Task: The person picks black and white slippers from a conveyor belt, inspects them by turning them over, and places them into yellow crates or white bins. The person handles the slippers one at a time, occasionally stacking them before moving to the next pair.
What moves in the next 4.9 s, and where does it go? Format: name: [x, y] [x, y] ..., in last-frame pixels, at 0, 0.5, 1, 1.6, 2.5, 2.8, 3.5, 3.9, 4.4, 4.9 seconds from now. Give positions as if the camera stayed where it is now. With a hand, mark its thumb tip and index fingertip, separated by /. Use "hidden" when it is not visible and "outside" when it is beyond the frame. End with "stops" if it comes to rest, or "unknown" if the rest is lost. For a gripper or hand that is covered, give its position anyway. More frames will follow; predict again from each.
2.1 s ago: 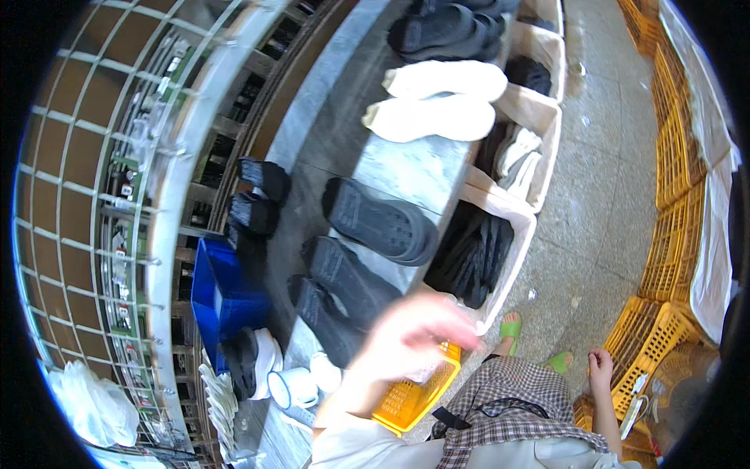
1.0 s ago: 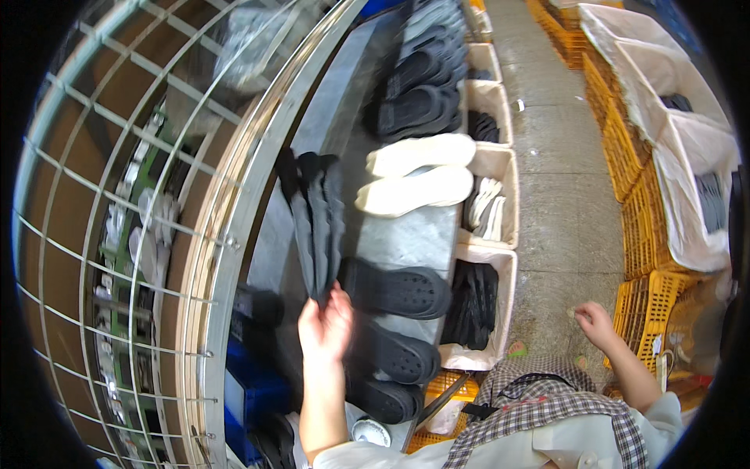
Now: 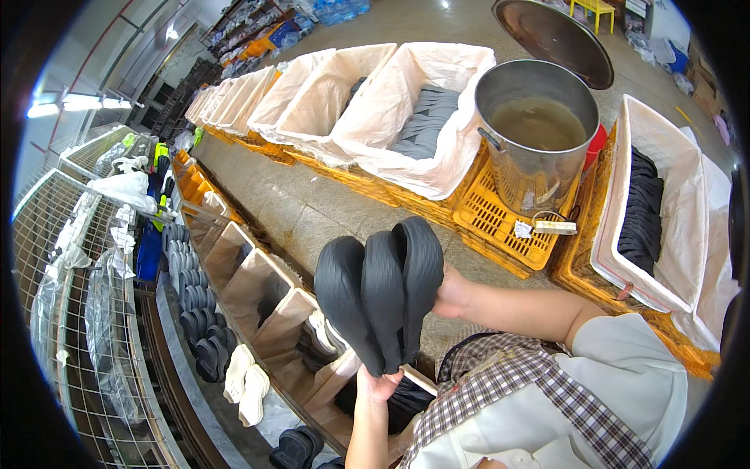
stack of black slipper soles: [381, 291] [399, 336] [365, 342] [347, 372] [357, 359] [369, 351] [381, 340] [492, 347] [483, 159] [541, 114]
stack of black slipper soles: [296, 448] [296, 448] [296, 448] [296, 448] [296, 448] [315, 441] [423, 346] [474, 365] [462, 176] [528, 126]
left hand: [369, 346]/[385, 343] [354, 319]/[373, 312] [346, 359]/[368, 343] [356, 376]/[361, 358] [272, 435]/[250, 438] [289, 458]/[283, 467] [344, 360]/[339, 346] [417, 376]/[415, 336] [431, 217]/[404, 192] [507, 113]/[510, 88]
right hand: [421, 236]/[386, 251] [410, 275]/[383, 298] [411, 346]/[379, 321] [410, 373]/[371, 338] [394, 323]/[378, 337] [406, 318]/[397, 328] [420, 344]/[403, 329] [453, 340]/[445, 342] [635, 230]/[647, 220] [623, 255]/[627, 251]

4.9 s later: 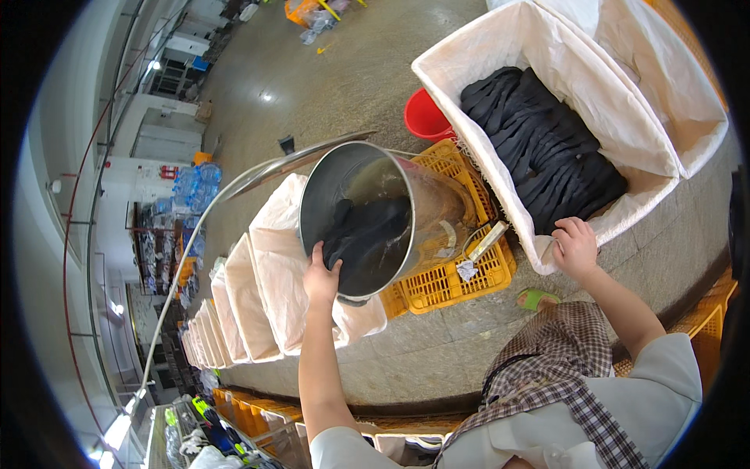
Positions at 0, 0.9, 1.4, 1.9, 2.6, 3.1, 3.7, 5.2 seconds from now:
stack of black slipper soles: [361, 229] [366, 224] [289, 255] [299, 293] outside outside [517, 464] hidden
stack of black slipper soles: [368, 239] [373, 236] [309, 258] [312, 298] outside outside [529, 464] hidden
left hand: [340, 262]/[319, 240] [348, 260]/[337, 234] [287, 317]/[265, 293] [304, 335]/[275, 332] outside outside outside outside
right hand: [558, 243]/[559, 236] [557, 250]/[558, 242] [557, 243]/[558, 239] [555, 236]/[554, 236] [497, 333]/[494, 335] [531, 325]/[529, 327] [539, 345]/[538, 347] [484, 409]/[484, 408]

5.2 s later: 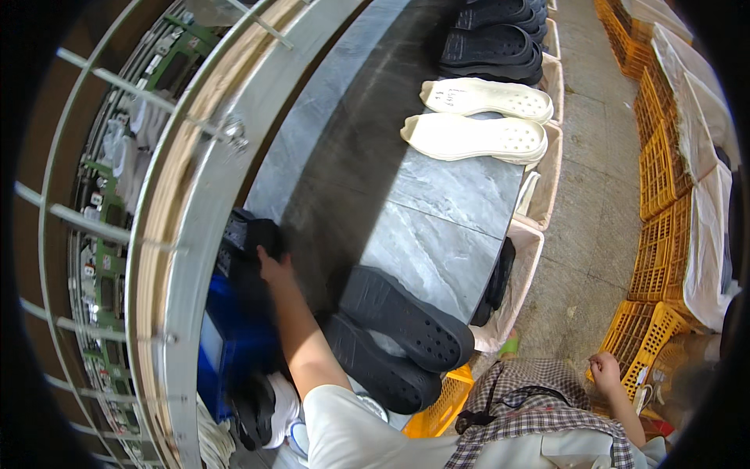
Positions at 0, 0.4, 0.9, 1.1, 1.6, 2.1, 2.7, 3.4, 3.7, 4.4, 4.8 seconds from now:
stack of black slipper soles: [253, 238] [275, 204] [658, 287] [686, 324] [695, 369] [671, 371] [681, 367] [665, 385] [673, 372] [662, 369] [631, 368]
left hand: [263, 246]/[266, 251] [283, 244]/[290, 234] [612, 396]/[615, 335] [646, 402]/[664, 322] [690, 349]/[689, 349] [664, 343]/[667, 340] [668, 344]/[671, 329] [666, 356]/[668, 350] [665, 349]/[668, 346] [652, 344]/[655, 327] [619, 338]/[610, 310]
right hand: [594, 365]/[593, 362] [592, 349]/[592, 340] [682, 364]/[677, 295] [681, 399]/[691, 336] unknown

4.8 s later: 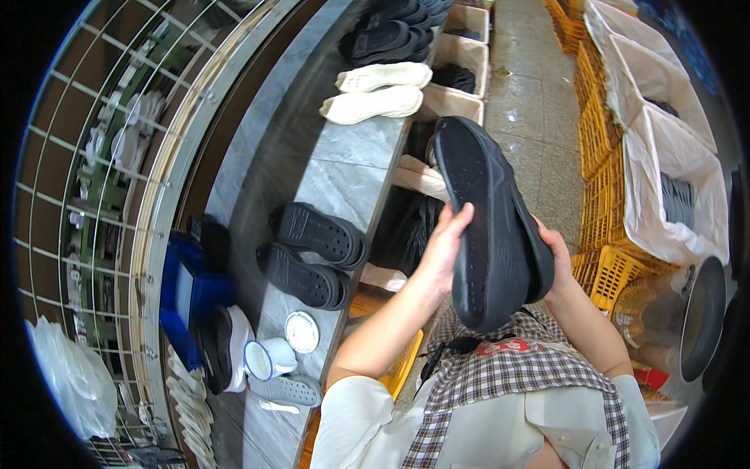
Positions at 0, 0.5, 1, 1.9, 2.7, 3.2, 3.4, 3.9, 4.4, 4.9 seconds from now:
stack of black slipper soles: [490, 225] [346, 183] [346, 193] [356, 190] stops
stack of black slipper soles: [210, 234] [210, 234] [220, 248] [370, 114] [600, 245] [612, 227] [604, 225] [591, 247] [565, 249] [544, 248]
left hand: [468, 202]/[470, 193] [317, 171]/[333, 172] [212, 269]/[223, 263] [318, 179]/[312, 161] [568, 247]/[557, 204] [579, 237]/[586, 227] [572, 239]/[581, 226] [567, 251]/[572, 222] [525, 225]/[551, 237] [497, 257]/[456, 213]
right hand: [542, 227]/[507, 212] [401, 199]/[399, 169] [404, 210]/[404, 189] [440, 167]/[436, 145] [609, 273]/[587, 237] [588, 295]/[609, 244] [582, 291]/[603, 244] [593, 272]/[607, 234] [581, 275]/[574, 253] [558, 266]/[556, 227]

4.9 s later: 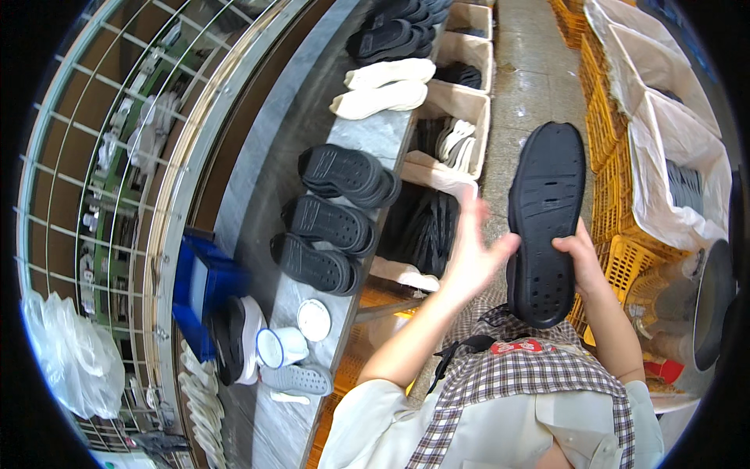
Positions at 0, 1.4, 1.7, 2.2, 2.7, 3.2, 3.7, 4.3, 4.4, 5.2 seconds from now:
stack of black slipper soles: [546, 223] [566, 268] [594, 279] [628, 326] [605, 383] [718, 304] [708, 320] [702, 318] [701, 316] hidden
stack of black slipper soles: [315, 264] [395, 271] [543, 218] [604, 280] [606, 353] hidden [715, 312] [705, 311] [704, 309] hidden
left hand: [500, 234]/[460, 194] [363, 254]/[332, 226] [527, 223]/[522, 200] [576, 251]/[577, 208] [582, 303]/[608, 279] [722, 240]/[732, 206] [718, 274]/[728, 279] [699, 291]/[705, 302] [698, 289]/[704, 299] unknown
right hand: [562, 242]/[559, 206] [550, 267]/[518, 242] [562, 279]/[558, 227] [595, 308]/[617, 243] [592, 345]/[626, 300] [621, 467]/[624, 468] [579, 466]/[581, 468] stops

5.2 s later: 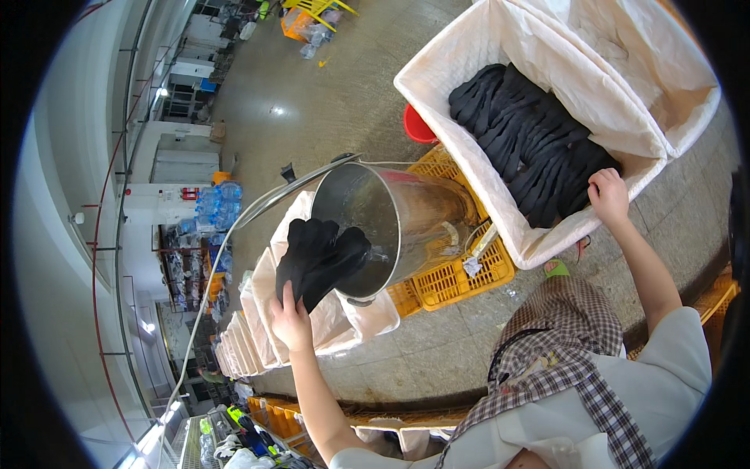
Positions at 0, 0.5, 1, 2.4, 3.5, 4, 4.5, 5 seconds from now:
stack of black slipper soles: [330, 263] [343, 280] [324, 279] [580, 188] [529, 253] hidden hidden hidden
stack of black slipper soles: [305, 254] [320, 270] [291, 263] [568, 171] [516, 239] hidden hidden hidden
left hand: [300, 301]/[288, 281] [309, 321]/[297, 302] [278, 330]/[253, 321] [590, 175]/[574, 162] [471, 320]/[454, 298] outside outside outside
right hand: [594, 185]/[595, 183] [592, 185]/[593, 184] [623, 166]/[624, 156] [625, 162]/[627, 157] [615, 139]/[614, 127] [420, 384]/[410, 383] outside outside

